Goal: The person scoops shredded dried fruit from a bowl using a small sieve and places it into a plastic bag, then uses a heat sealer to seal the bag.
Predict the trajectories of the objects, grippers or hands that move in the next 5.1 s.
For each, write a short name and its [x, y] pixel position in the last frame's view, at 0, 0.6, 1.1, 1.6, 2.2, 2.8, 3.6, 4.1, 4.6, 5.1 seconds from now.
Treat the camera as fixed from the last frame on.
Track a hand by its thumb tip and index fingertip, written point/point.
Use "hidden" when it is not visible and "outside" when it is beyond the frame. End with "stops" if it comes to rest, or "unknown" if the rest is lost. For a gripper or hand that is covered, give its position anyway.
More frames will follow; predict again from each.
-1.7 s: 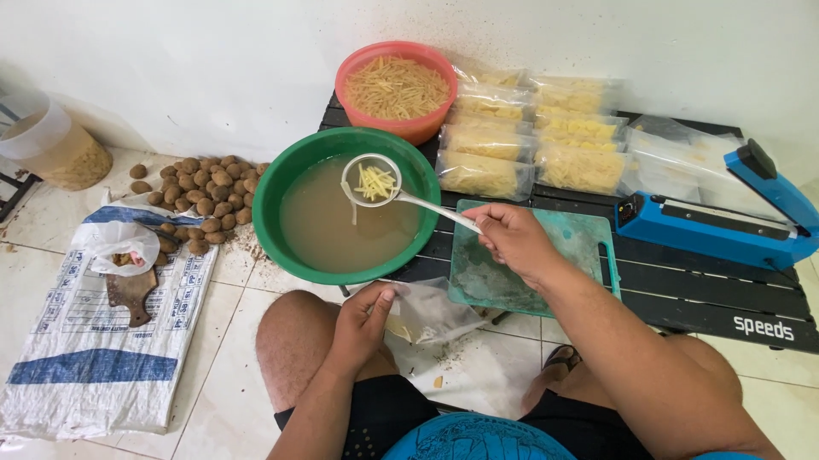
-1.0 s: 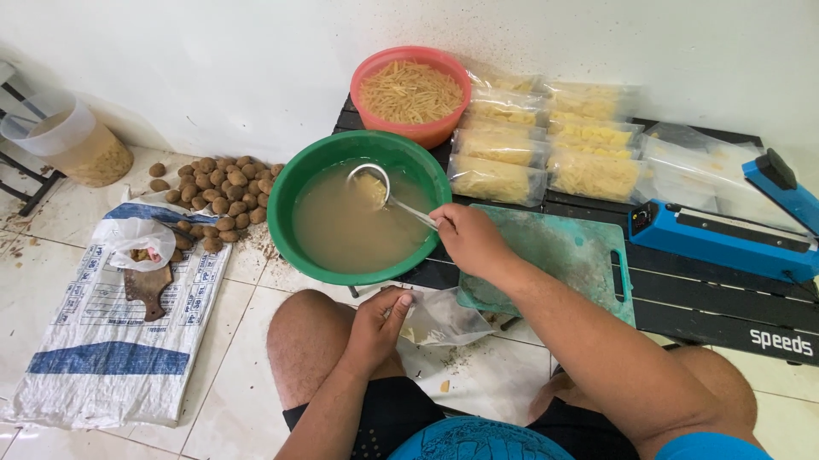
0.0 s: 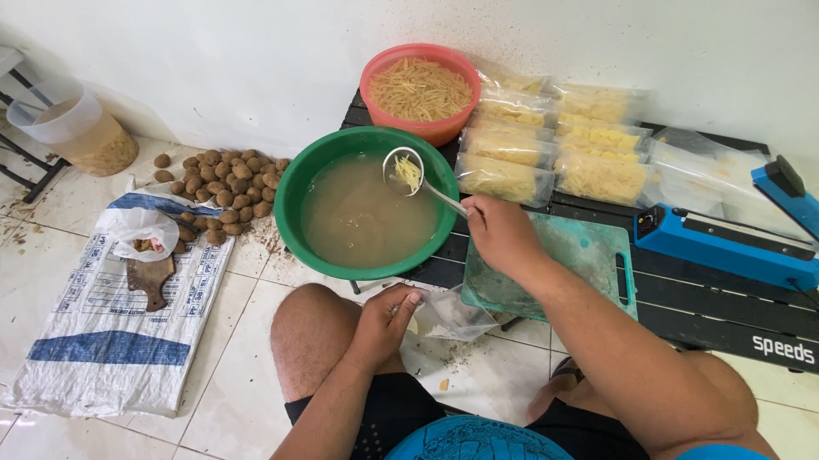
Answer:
small metal sieve with long handle: [425, 185] [371, 236] [365, 239] [373, 237] [384, 197] [368, 212] [377, 221] [397, 184] [416, 172] [369, 212]
scoop of yellow shredded strips: [407, 171] [349, 228] [333, 232] [348, 231] [360, 188] [344, 203] [345, 211] [367, 168] [386, 154] [344, 200]
right hand: [471, 209]/[460, 205] [440, 252]/[425, 251] [445, 249]/[428, 247] [452, 241]/[435, 235] [444, 210]/[432, 205] [423, 229]/[408, 224] [456, 241]/[437, 235] [481, 219]/[462, 212] [490, 213]/[473, 203] [423, 245]/[412, 234]

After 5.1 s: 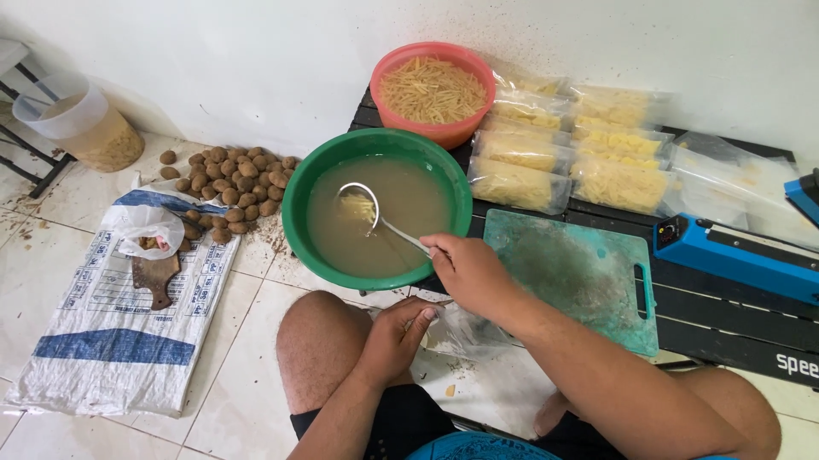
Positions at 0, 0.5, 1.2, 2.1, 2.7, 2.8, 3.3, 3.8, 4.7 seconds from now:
small metal sieve with long handle: [381, 220] [371, 248] [446, 219] [456, 233] [453, 237] [461, 232] [453, 236] [458, 215] [446, 241]
scoop of yellow shredded strips: [357, 207] [340, 239] [419, 201] [427, 214] [424, 221] [432, 216] [425, 220] [426, 195] [415, 222]
right hand: [437, 255]/[426, 243] [454, 262]/[435, 258] [525, 262]/[508, 250] [532, 284]/[514, 271] [537, 286]/[519, 274] [539, 287]/[519, 274] [534, 285]/[515, 273] [543, 272]/[524, 260] [525, 296]/[506, 284]

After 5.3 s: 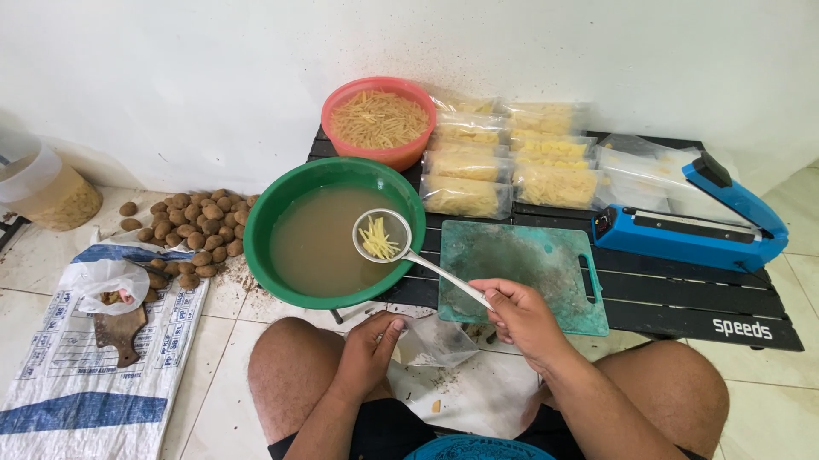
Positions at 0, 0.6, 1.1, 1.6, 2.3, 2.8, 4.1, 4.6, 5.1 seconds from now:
small metal sieve with long handle: [408, 253] [414, 250] [415, 248] [416, 250] [419, 246] [414, 248] [425, 247] stops
scoop of yellow shredded strips: [376, 239] [384, 233] [384, 232] [387, 234] [389, 229] [382, 231] [395, 233] [388, 233] [389, 226]
right hand: [488, 294]/[469, 286] [494, 293]/[475, 284] [496, 294]/[477, 285] [495, 296]/[475, 286] [500, 294]/[480, 283] stops

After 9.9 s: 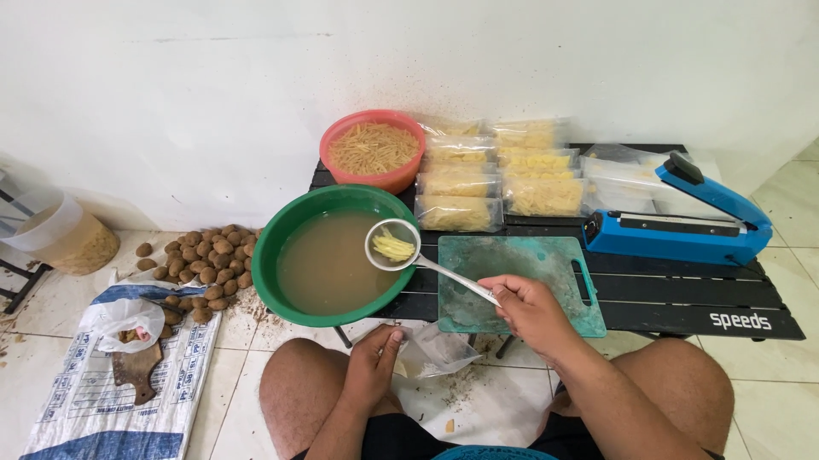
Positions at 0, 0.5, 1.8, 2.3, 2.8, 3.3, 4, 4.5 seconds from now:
small metal sieve with long handle: [418, 259] [418, 258] [415, 262] [416, 263] [458, 283] [554, 314] [580, 268] [569, 253]
clear plastic bag: [434, 350] [433, 350] [429, 349] [429, 345] [425, 340] [462, 346] [524, 263] [527, 260]
scoop of yellow shredded strips: [392, 247] [388, 248] [386, 252] [391, 249] [422, 272] [508, 304] [518, 270] [517, 275]
left hand: [400, 336]/[407, 338] [399, 335]/[406, 337] [395, 336]/[402, 332] [396, 334]/[403, 331] [386, 329]/[402, 326] [433, 307]/[448, 305] [476, 238]/[498, 236] [483, 242]/[500, 238]
right hand: [497, 293]/[477, 286] [497, 292]/[478, 284] [493, 296]/[474, 288] [495, 296]/[476, 289] [568, 313]/[544, 302] [704, 362]/[678, 346] [670, 296]/[651, 281] [692, 304]/[661, 286]

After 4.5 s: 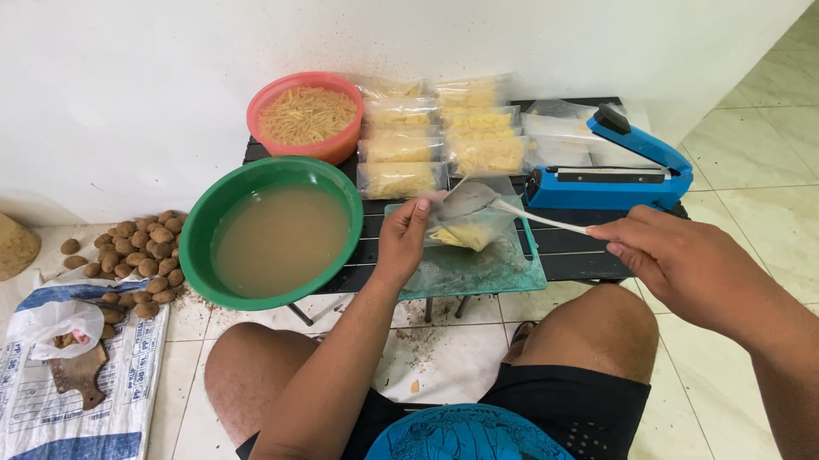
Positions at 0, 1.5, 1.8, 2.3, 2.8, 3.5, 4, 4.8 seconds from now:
small metal sieve with long handle: [504, 206] [376, 85] [331, 105] [325, 86] stops
clear plastic bag: [471, 218] [424, 221] [417, 218] [415, 209] [457, 215] [459, 207] [447, 223] [456, 224]
green plastic basin: [271, 233] [271, 233] [271, 233] [271, 233] [271, 233] [276, 229] [221, 257] [99, 347]
scoop of yellow shredded strips: [462, 235] [426, 239] [416, 236] [416, 225] [453, 231] [456, 229] [448, 240] [452, 250]
left hand: [426, 203]/[444, 199] [375, 224]/[397, 209] [365, 222]/[388, 207] [369, 202]/[388, 189] [231, 262]/[157, 260] [230, 286]/[242, 292] [180, 330]/[198, 329] [129, 404]/[135, 400]
right hand: [623, 246]/[595, 232] [433, 129]/[422, 117] [393, 148]/[380, 136] [463, 227]/[437, 194] [504, 179]/[499, 183] [502, 187]/[502, 184] [491, 193]/[492, 192] [500, 199]/[500, 198]

